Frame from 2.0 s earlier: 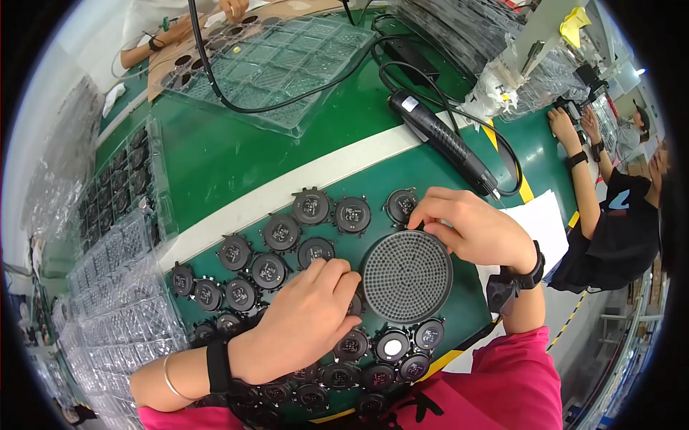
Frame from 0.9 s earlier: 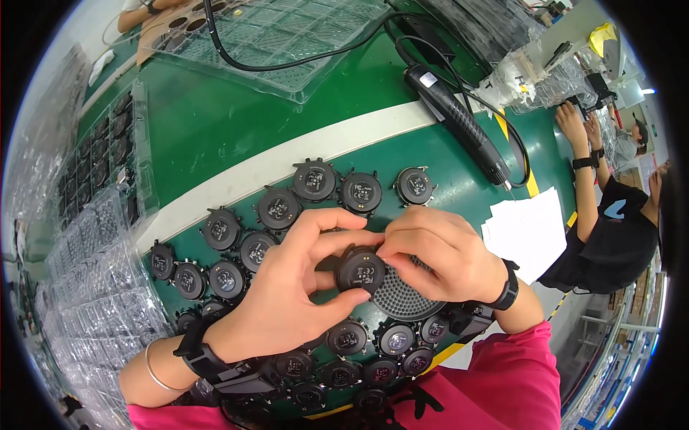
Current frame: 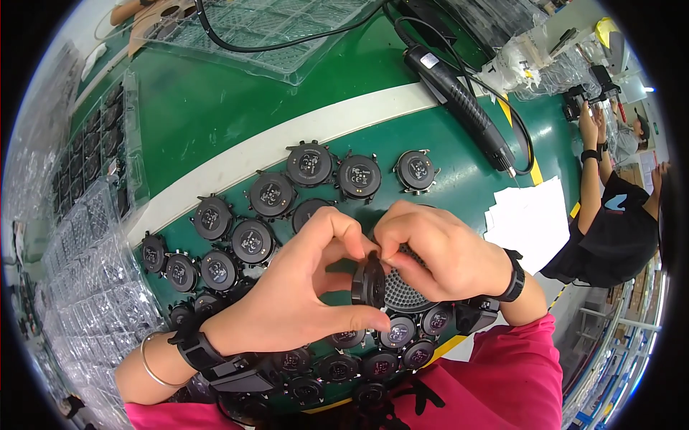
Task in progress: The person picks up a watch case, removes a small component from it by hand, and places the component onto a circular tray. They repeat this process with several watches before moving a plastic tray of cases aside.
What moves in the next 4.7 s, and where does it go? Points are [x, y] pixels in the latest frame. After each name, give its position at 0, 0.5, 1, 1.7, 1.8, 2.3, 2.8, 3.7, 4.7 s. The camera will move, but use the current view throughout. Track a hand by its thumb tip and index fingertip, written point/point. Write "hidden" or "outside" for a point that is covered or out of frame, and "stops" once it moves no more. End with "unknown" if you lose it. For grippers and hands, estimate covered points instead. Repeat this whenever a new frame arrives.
round black watch case: [369, 284] [369, 277] [371, 281] [375, 280] [378, 284] [350, 247] [356, 265] [358, 251] [361, 261]
left hand: [380, 323]/[357, 255] [376, 307]/[370, 247] [375, 309]/[371, 253] [380, 309]/[373, 256] [385, 312]/[378, 259] [367, 297]/[342, 216] [372, 326]/[352, 240] [368, 272]/[373, 205] [372, 285]/[374, 208]
right hand: [393, 256]/[390, 248] [411, 246]/[400, 241] [392, 264]/[389, 255] [394, 262]/[385, 255] [399, 266]/[388, 259] [398, 262]/[394, 262] [380, 286]/[379, 276] [393, 269]/[390, 259] [390, 279]/[390, 276]

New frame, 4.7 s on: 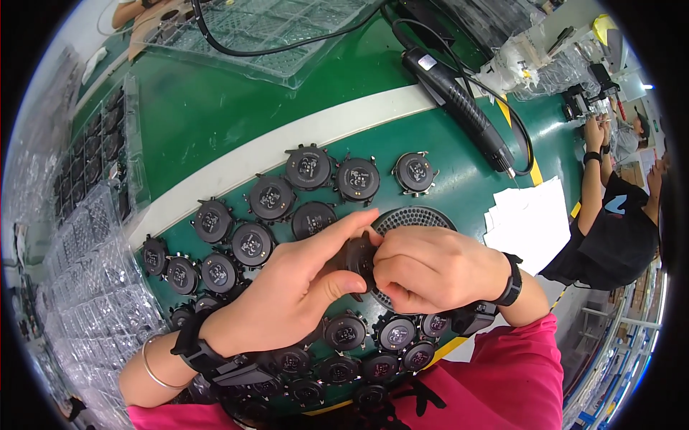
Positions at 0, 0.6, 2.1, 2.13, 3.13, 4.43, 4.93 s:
round black watch case: [360, 263] [360, 275] [359, 259] [359, 260] [340, 281] stops
black watch case with silver rim: [415, 172] [415, 172] [415, 172] [415, 172] [431, 170] [375, 252] [358, 244]
left hand: [370, 287]/[373, 210] [361, 273]/[371, 221] [380, 288]/[371, 193] [379, 292]/[372, 195] [346, 289]/[374, 250] [367, 294]/[374, 213] [367, 282]/[366, 204]
right hand: [389, 281]/[388, 279] [388, 297]/[386, 289] [388, 277]/[392, 271] [392, 274]/[396, 265] [423, 190]/[417, 155] [400, 241]/[387, 209] [395, 252]/[385, 241]

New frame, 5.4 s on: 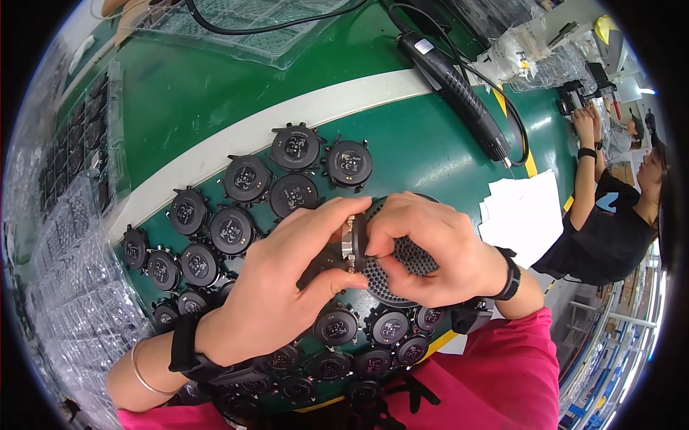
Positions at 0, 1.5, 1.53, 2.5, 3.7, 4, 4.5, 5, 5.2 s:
black watch case with silver rim: [353, 244] [366, 272] [366, 273] [367, 281] [320, 278] stops
round black watch case: [349, 163] [349, 163] [349, 163] [349, 163] [347, 188] [331, 242] [341, 245] [352, 268] [348, 265]
left hand: [355, 284]/[359, 201] [368, 309]/[375, 232] [367, 310]/[375, 234] [366, 304]/[371, 245] [324, 297]/[338, 231] [348, 273]/[327, 171] [346, 289]/[352, 191] [360, 311]/[362, 216] [362, 310]/[361, 208]
right hand: [388, 252]/[379, 241] [381, 254]/[385, 233] [381, 254]/[384, 236] [379, 265]/[381, 244] [364, 209]/[351, 191] [371, 238]/[372, 214] [376, 223]/[368, 211] [390, 250]/[376, 244] [400, 254]/[385, 252]

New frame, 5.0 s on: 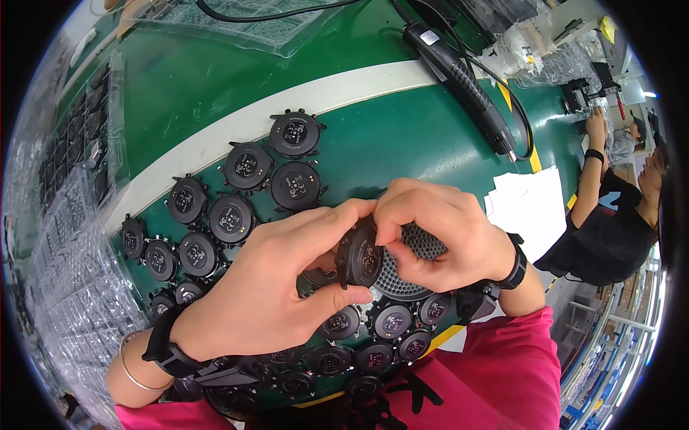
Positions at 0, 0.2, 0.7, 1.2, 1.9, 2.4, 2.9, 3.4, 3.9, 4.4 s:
round black watch case: [361, 256] [356, 252] [368, 268] [369, 268] [356, 256] [357, 255] [354, 252] [349, 253] [345, 233] [350, 238]
left hand: [367, 302]/[369, 204] [369, 302]/[369, 196] [378, 319]/[379, 207] [383, 322]/[379, 231] [364, 290]/[360, 207] [364, 290]/[358, 211] [360, 288]/[349, 208] [359, 283]/[349, 209] [368, 295]/[342, 182] [368, 311]/[350, 190]
right hand: [397, 240]/[385, 233] [408, 244]/[393, 241] [393, 233]/[397, 233] [408, 244]/[413, 249] [375, 284]/[384, 289] [389, 273]/[390, 291] [403, 267]/[404, 292] [384, 270]/[392, 294] [416, 247]/[399, 257] [391, 280]/[377, 262]

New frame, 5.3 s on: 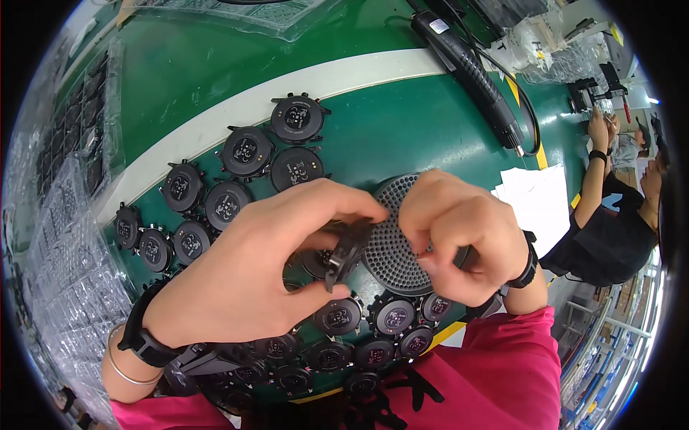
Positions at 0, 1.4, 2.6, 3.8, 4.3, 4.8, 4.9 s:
round black watch case: [348, 253] [329, 261] stops
round black watch case: [297, 172] [349, 206] [352, 218] [369, 233] [347, 205] [368, 238] [370, 237]
left hand: [348, 300]/[372, 215] [332, 242]/[346, 158] [342, 252]/[342, 207] [348, 268]/[340, 231] [331, 247]/[322, 205] [360, 279]/[353, 192] [356, 275]/[359, 200]
right hand: [415, 253]/[446, 265] [386, 222]/[393, 208] [393, 224]/[387, 216] [405, 206]/[405, 198] [418, 212]/[407, 207] [398, 249]/[405, 241] [395, 265]/[415, 249]

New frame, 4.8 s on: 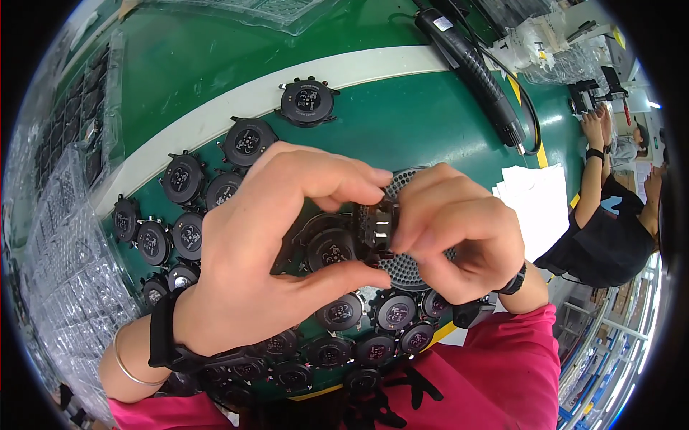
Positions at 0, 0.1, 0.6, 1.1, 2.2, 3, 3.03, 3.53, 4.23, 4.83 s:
round black watch case: [375, 229] [377, 227] [375, 241] [381, 249] [383, 262] [383, 274] [383, 273] [384, 281] [391, 256] [384, 265]
left hand: [363, 273]/[359, 183] [358, 269]/[366, 190] [366, 289]/[358, 204] [369, 294]/[361, 220] [373, 303]/[382, 250] [377, 306]/[365, 276] [376, 307]/[365, 275] [379, 316]/[371, 278] [397, 302]/[345, 219] [392, 305]/[345, 218]
right hand: [402, 243]/[412, 233] [399, 258]/[422, 241] [392, 263]/[417, 243] [402, 268]/[432, 262] [410, 243]/[431, 229] [400, 256]/[422, 250] [400, 255]/[422, 249] [404, 258]/[413, 250] [420, 226]/[435, 223] [417, 228]/[432, 250]

